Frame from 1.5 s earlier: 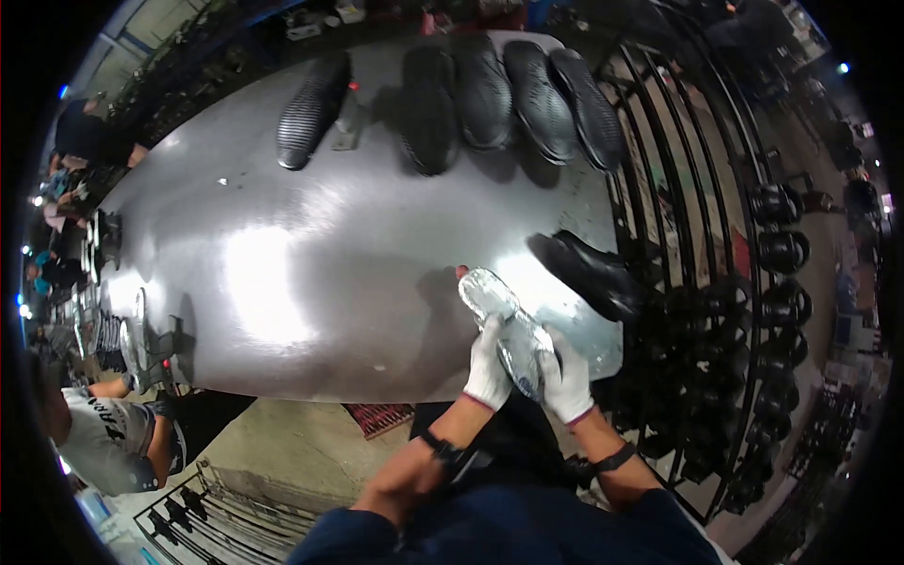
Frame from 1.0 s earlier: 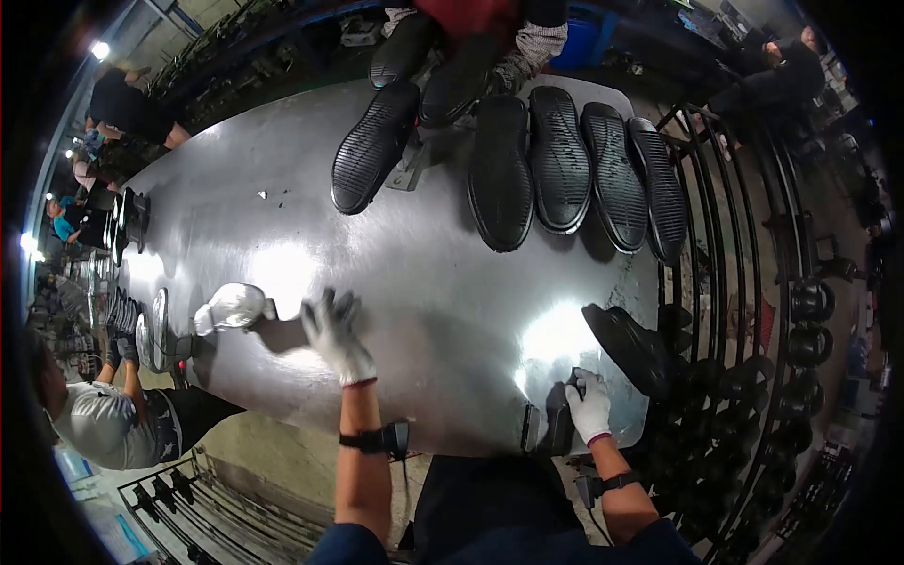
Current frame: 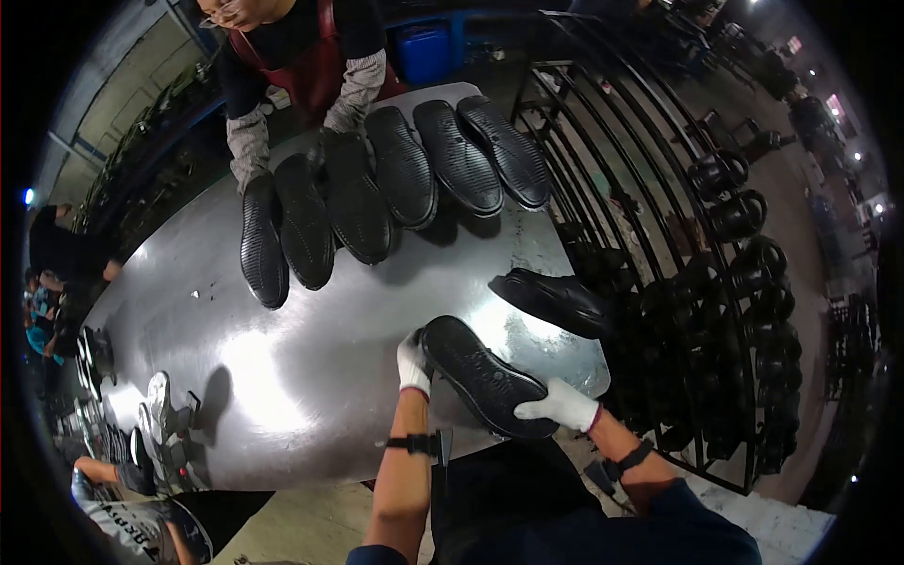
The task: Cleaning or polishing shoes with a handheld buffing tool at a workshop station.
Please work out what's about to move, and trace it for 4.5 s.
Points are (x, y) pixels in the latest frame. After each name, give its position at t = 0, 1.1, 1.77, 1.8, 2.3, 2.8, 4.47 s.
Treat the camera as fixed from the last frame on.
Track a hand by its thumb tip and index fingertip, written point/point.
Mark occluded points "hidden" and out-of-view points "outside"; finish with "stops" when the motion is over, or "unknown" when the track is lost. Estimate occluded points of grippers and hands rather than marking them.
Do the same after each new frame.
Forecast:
black leather loafer: (554, 301) (554, 301) (534, 277) (530, 279) (540, 281) (623, 234) hidden
black leather loafer: (484, 376) (551, 349) (501, 315) (501, 313) (514, 317) (598, 231) hidden
black leather loafer: (506, 150) (506, 150) (506, 150) (506, 150) (506, 150) (506, 150) (494, 392)
silver metal shoe last: hidden (503, 420) (474, 389) (452, 392) (169, 409) stops
left hand: (425, 333)/(434, 327) (450, 321)/(455, 310) (443, 379)/(457, 363) (412, 381)/(425, 366) (377, 374)/(365, 363) (453, 360)/(435, 341) (459, 334)/(471, 336)
right hand: (516, 413)/(510, 380) (577, 394)/(609, 364) (556, 313)/(557, 302) (555, 314)/(555, 302) (550, 335)/(554, 330) (586, 253)/(588, 254) (471, 391)/(490, 340)

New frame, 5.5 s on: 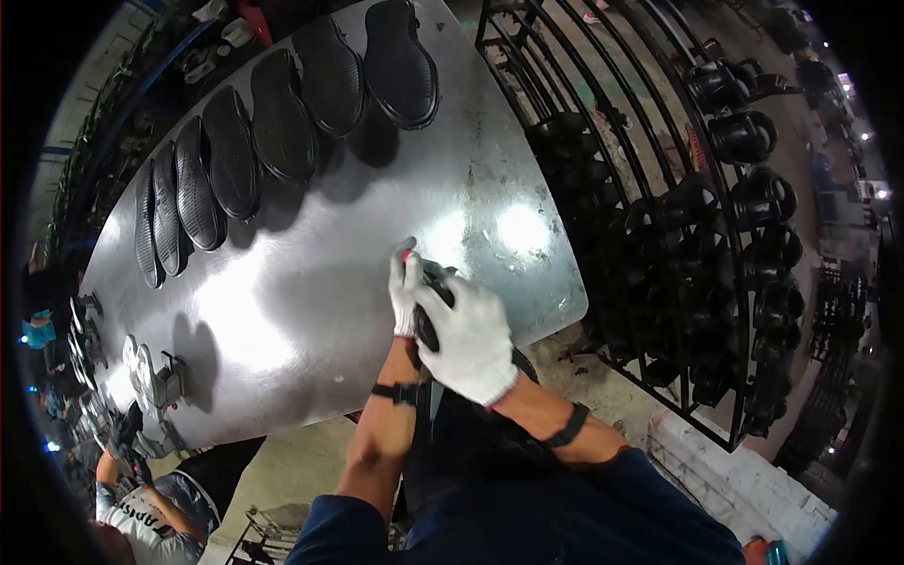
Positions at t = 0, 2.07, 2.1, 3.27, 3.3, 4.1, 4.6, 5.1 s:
black leather loafer: (445, 322) (527, 242) (527, 242) (527, 242) (527, 242) (515, 218) (648, 196) hidden
black leather loafer: (400, 64) (459, 312) (465, 319) (477, 268) (475, 269) (471, 248) (614, 176) hidden
silver metal shoe last: hidden hidden hidden (472, 364) (470, 367) (207, 348) (179, 355) (152, 361)
left hand: (416, 256)/(419, 243) (421, 232)/(415, 223) (428, 242)/(421, 234) (424, 291)/(424, 271) (419, 295)/(421, 277) (207, 347)/(221, 319) (307, 298)/(317, 291) (307, 316)/(317, 313)
right hand: (428, 334)/(421, 293) (485, 343)/(496, 304) (481, 359)/(500, 309) (522, 326)/(542, 280) (520, 319)/(543, 275) (510, 268)/(520, 265) (626, 182)/(627, 189) (340, 181)/(343, 166)

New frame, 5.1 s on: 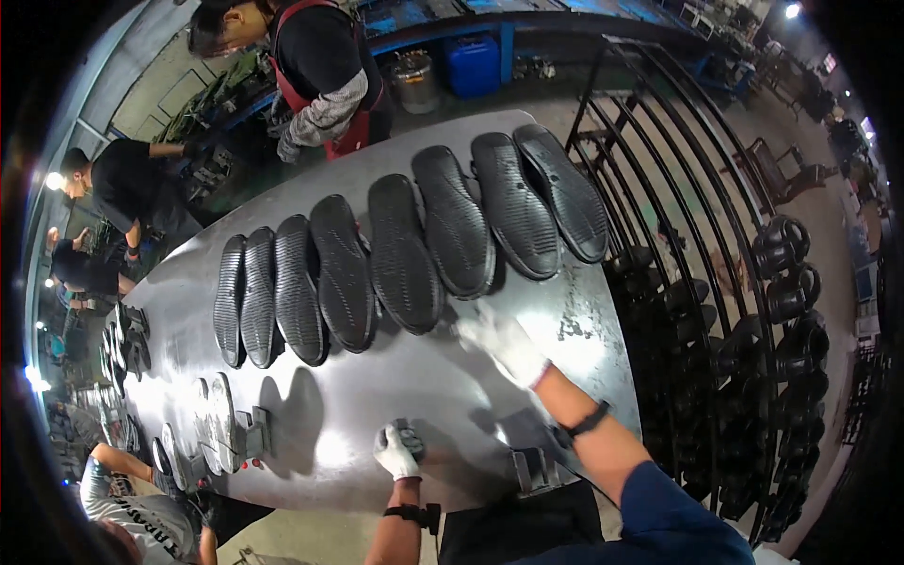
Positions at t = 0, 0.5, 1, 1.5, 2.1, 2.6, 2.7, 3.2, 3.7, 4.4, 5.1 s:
black leather loafer: (453, 220) (526, 355) (547, 430) (525, 437) (633, 423) (583, 395) stops
black leather loafer: (404, 253) (404, 253) (404, 253) (404, 253) (404, 253) (404, 253) (404, 253) (424, 253) (548, 454) (619, 532) (557, 419)
silver metal shoe last: hidden hidden hidden hidden (548, 470) (503, 442) (465, 420) (244, 439) stops
silver metal shoe last: hidden hidden hidden hidden hidden hidden hidden hidden hidden (568, 503) (544, 470)
left hand: (389, 424)/(399, 424) (475, 374)/(453, 356) (500, 375)/(499, 369) (495, 376)/(504, 371) (505, 379)/(501, 359) (502, 433)/(512, 415) (440, 422)/(455, 404) (399, 424)/(383, 411) (511, 385)/(506, 381) (533, 475)/(528, 451) (505, 437)/(507, 419)
right hand: (460, 331)/(458, 310) (551, 400)/(543, 387) (565, 480)/(576, 448) (505, 465)/(517, 420) (631, 460)/(670, 446) (556, 458)/(555, 434) (508, 425)/(511, 396) (439, 274)/(437, 275) (569, 486)/(575, 449) (603, 550)/(610, 549) (601, 446)/(605, 417)

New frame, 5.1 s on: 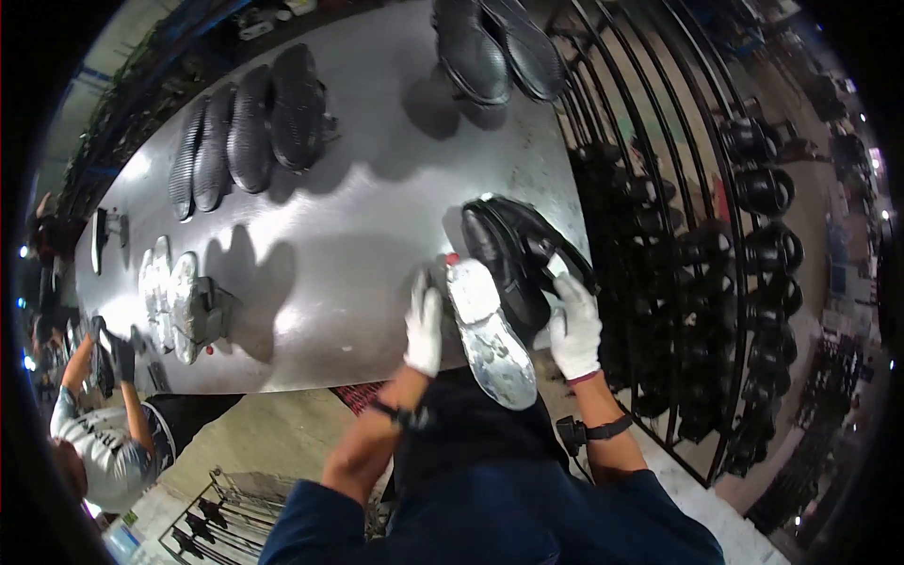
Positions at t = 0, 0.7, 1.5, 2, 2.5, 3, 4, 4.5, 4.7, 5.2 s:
black leather loafer: (544, 247) (552, 227) (610, 172) hidden hidden hidden hidden hidden hidden hidden
black leather loafer: (504, 268) (509, 261) (596, 148) hidden hidden hidden hidden hidden hidden hidden
black leather loafer: (297, 107) (297, 107) (297, 107) (297, 107) (297, 107) (346, 130) (469, 289) (614, 351) (559, 264) (532, 255)
silver metal shoe last: (490, 333) (245, 308) (256, 245) (221, 309) (170, 290) (133, 330) stops
silver metal shoe last: hidden hidden hidden hidden hidden hidden hidden (484, 351) (501, 337) (473, 342)
left hand: (449, 288)/(452, 273) (220, 329)/(227, 302) (437, 104)/(446, 108) (194, 320)/(201, 299) (160, 323)/(171, 296) (344, 249)/(340, 241) (450, 231)/(445, 223) (458, 242)/(448, 212) (461, 219)/(473, 211) (461, 258)/(468, 254)
right hand: (553, 311)/(557, 277) (551, 282)/(555, 261) (599, 153)/(599, 165) (610, 158)/(613, 154) (403, 169)/(410, 160) (370, 145)/(370, 154) (451, 311)/(474, 246) (603, 367)/(649, 346) (576, 324)/(616, 306) (521, 362)/(523, 341)

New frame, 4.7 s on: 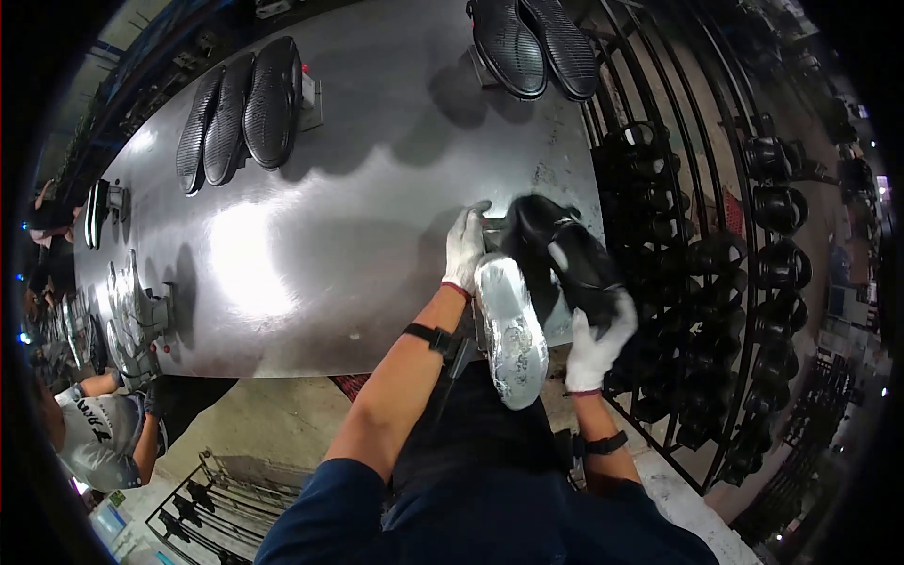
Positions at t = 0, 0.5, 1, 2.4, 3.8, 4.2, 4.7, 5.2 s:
black leather loafer: (568, 261) (540, 251) stops
black leather loafer: (273, 102) (273, 102) (273, 102) (273, 102) (489, 321) (476, 326) (644, 322) (553, 210)
silver metal shoe last: (510, 332) (481, 336) (333, 241) (146, 298) stops
left hand: (471, 210)/(482, 203) (467, 251)/(475, 247) (354, 229)/(357, 220) (210, 352)/(211, 343) (456, 237)/(448, 234) (459, 255)/(455, 242) (456, 227)/(453, 211) (488, 321)/(487, 301)
right hand: (583, 322)/(624, 306) (526, 359)/(528, 337) (435, 218)/(433, 199) (312, 114)/(285, 130) (505, 368)/(519, 325) (452, 348)/(471, 293) (603, 355)/(673, 340) (527, 243)/(552, 238)

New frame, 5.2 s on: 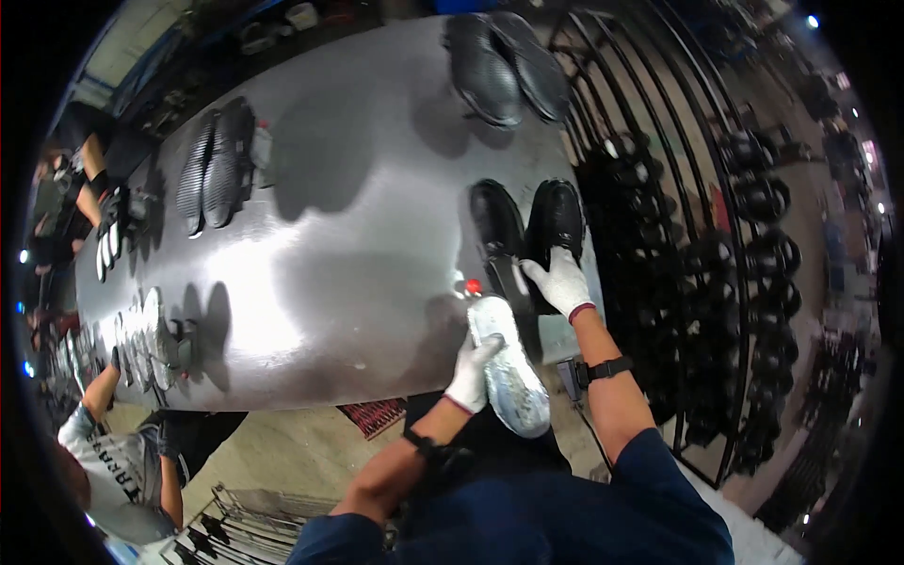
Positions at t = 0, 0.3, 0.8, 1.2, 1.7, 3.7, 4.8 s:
black leather loafer: (500, 243) (501, 243) (481, 233) (652, 185) hidden hidden hidden
black leather loafer: (557, 233) (536, 216) (522, 214) (689, 201) hidden hidden hidden
black leather loafer: (227, 162) (227, 162) (227, 162) (227, 162) (227, 162) (494, 334) (548, 265)
silver metal shoe last: (508, 364) (284, 287) (157, 324) (164, 320) (173, 315) stops
left hand: (500, 344)/(498, 324) (318, 305)/(346, 281) (222, 329)/(242, 312) (311, 336)/(323, 332) (255, 198)/(270, 181) (444, 252)/(461, 255) (463, 321)/(474, 305)
right hand: (534, 265)/(557, 259) (545, 260)/(548, 245) (503, 259)/(506, 268) (671, 206)/(666, 212) (547, 281)/(541, 294) (449, 308)/(465, 277) (534, 383)/(540, 357)

